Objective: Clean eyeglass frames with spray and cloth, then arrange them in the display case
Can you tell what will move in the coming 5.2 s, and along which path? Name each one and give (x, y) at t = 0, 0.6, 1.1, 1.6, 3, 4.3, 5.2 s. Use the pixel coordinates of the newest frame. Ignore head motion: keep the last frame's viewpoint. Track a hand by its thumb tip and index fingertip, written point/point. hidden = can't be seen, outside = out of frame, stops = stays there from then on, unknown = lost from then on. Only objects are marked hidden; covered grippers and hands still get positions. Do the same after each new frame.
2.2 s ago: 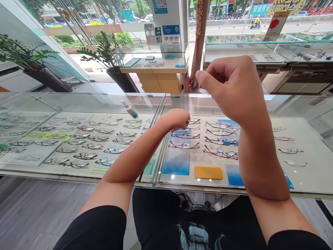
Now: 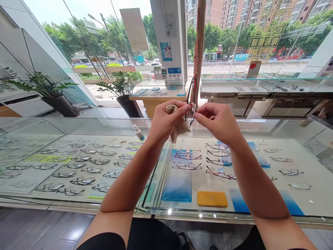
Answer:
black-framed eyeglasses: (191, 103) (190, 104) (193, 106) (190, 101) (210, 131) (213, 130) (196, 142)
small spray bottle: (139, 133) (139, 133) (139, 133) (139, 133) (139, 133) (141, 120) (184, 145)
left hand: (192, 106)/(187, 109) (192, 107)/(186, 110) (196, 110)/(190, 114) (191, 104)/(185, 108) (172, 134)/(167, 130) (153, 123)/(151, 125) (187, 135)/(187, 147)
right hand: (193, 116)/(196, 119) (222, 97)/(221, 99) (196, 107)/(211, 90) (211, 107)/(212, 88) (207, 135)/(203, 134) (210, 135)/(205, 138) (195, 145)/(191, 153)

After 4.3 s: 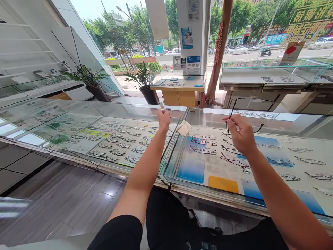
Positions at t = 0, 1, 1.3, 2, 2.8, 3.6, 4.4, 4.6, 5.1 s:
black-framed eyeglasses: (232, 115) (213, 125) (220, 122) (225, 119) stops
beige cleaning cloth: (184, 128) (184, 128) (184, 128) (184, 128) (184, 128) (187, 129) (187, 122) (188, 118) (213, 122)
small spray bottle: (162, 104) (202, 127) (204, 126) (189, 114) (164, 114) (166, 115) stops
left hand: (172, 107)/(171, 110) (205, 118)/(203, 131) (207, 120)/(204, 132) (190, 111)/(190, 117) (165, 117)/(158, 110) (184, 126)/(183, 124) (180, 112)/(180, 114) (184, 109)/(182, 112) (204, 115)/(196, 118)
right hand: (228, 120)/(223, 123) (213, 127)/(208, 135) (218, 123)/(212, 129) (223, 118)/(216, 124) (223, 118)/(217, 123) (223, 119)/(217, 124) (223, 119)/(217, 124) (222, 119)/(216, 125) (224, 118)/(218, 121)

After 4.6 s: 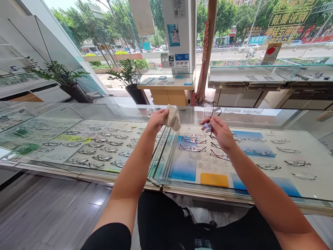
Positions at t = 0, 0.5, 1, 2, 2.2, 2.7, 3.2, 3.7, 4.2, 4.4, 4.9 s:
beige cleaning cloth: (173, 118) (195, 121) (205, 129) (204, 133) (202, 134) (203, 130) (202, 131) (203, 129) (202, 129) (202, 129) (202, 132)
left hand: (172, 108)/(170, 112) (191, 114)/(184, 118) (203, 126)/(195, 128) (206, 128)/(208, 129) (207, 130)/(208, 127) (208, 129)/(207, 124) (209, 133)/(206, 133) (209, 135)/(209, 128) (208, 131)/(207, 121) (207, 130)/(207, 123) (204, 125)/(204, 125)
right hand: (208, 117)/(203, 123) (210, 116)/(205, 120) (212, 116)/(206, 118) (206, 120)/(200, 124) (208, 119)/(202, 123) (208, 119)/(203, 122) (208, 119)/(202, 122) (209, 119)/(202, 122) (207, 120)/(201, 122) (207, 121)/(200, 122) (204, 124)/(201, 123)

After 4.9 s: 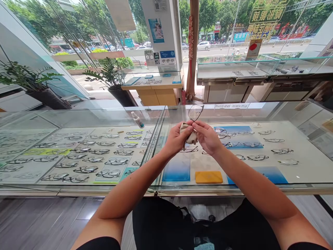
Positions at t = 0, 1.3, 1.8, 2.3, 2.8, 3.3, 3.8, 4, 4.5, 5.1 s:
black-framed eyeglasses: (194, 120) (194, 118) (193, 118) (192, 121) (196, 119) (204, 113) (202, 115) (200, 117) (191, 124) (188, 126)
beige cleaning cloth: (189, 135) (192, 131) (191, 131) (190, 134) (190, 133) (161, 117) (155, 126) (170, 121) (183, 124) (182, 124)
left hand: (193, 126)/(193, 125) (198, 136)/(198, 128) (199, 136)/(198, 124) (193, 127)/(193, 127) (190, 123)/(192, 130) (153, 105)/(155, 110) (155, 114)/(155, 116) (167, 111)/(166, 115) (182, 117)/(183, 120) (187, 123)/(183, 120)
right hand: (192, 124)/(189, 123) (196, 120)/(193, 122) (195, 120)/(191, 122) (191, 124)/(187, 127) (198, 118)/(194, 120) (206, 112)/(203, 114) (204, 114)/(202, 118) (201, 117)/(199, 121) (190, 125)/(189, 129) (189, 127)/(187, 132)

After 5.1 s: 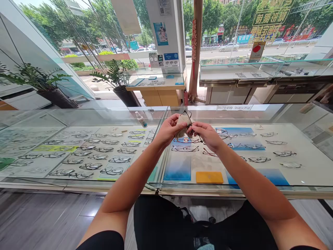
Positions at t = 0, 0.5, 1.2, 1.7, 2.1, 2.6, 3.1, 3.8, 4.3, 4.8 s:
black-framed eyeglasses: (189, 126) (190, 125) (189, 129) (187, 132) (186, 132) (187, 131) (187, 131) (189, 128) (187, 131) (191, 126)
beige cleaning cloth: (183, 124) (183, 124) (183, 125) (180, 127) (179, 130) (181, 127) (182, 126) (182, 125) (183, 125) (185, 126)
left hand: (188, 123)/(184, 120) (188, 121)/(189, 123) (190, 124)/(185, 123) (188, 122)/(182, 124) (183, 117)/(181, 124) (188, 123)/(180, 123) (191, 125)/(185, 122) (187, 121)/(189, 123) (190, 121)/(186, 125) unknown
right hand: (190, 127)/(189, 132) (191, 125)/(188, 131) (187, 130)/(185, 134) (186, 134)/(186, 136) (184, 135)/(185, 138) (185, 133)/(186, 137) (188, 131)/(186, 135) (189, 129)/(188, 134) (186, 132)/(185, 134) (189, 127)/(189, 133)

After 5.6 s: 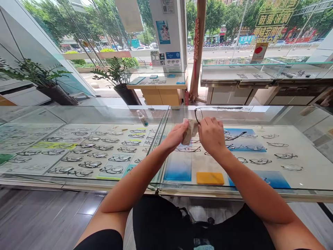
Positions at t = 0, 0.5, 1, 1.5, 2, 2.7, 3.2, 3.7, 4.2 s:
black-framed eyeglasses: (201, 118) (211, 112) (210, 97) (214, 94) (195, 79) (197, 77) (194, 76) stops
beige cleaning cloth: (189, 131) (158, 129) hidden hidden hidden hidden hidden hidden hidden
left hand: (190, 118)/(194, 129) (164, 118)/(162, 118) (201, 110)/(199, 73) (202, 105)/(203, 84) (186, 95)/(177, 69) (187, 86)/(172, 70) (186, 84)/(168, 69) (184, 84)/(167, 68) (182, 83)/(163, 68)
right hand: (200, 125)/(199, 128) (211, 115)/(207, 120) (212, 97)/(213, 107) (219, 91)/(217, 99) (208, 94)/(217, 70) (208, 85)/(215, 69) (208, 84)/(217, 67) stops

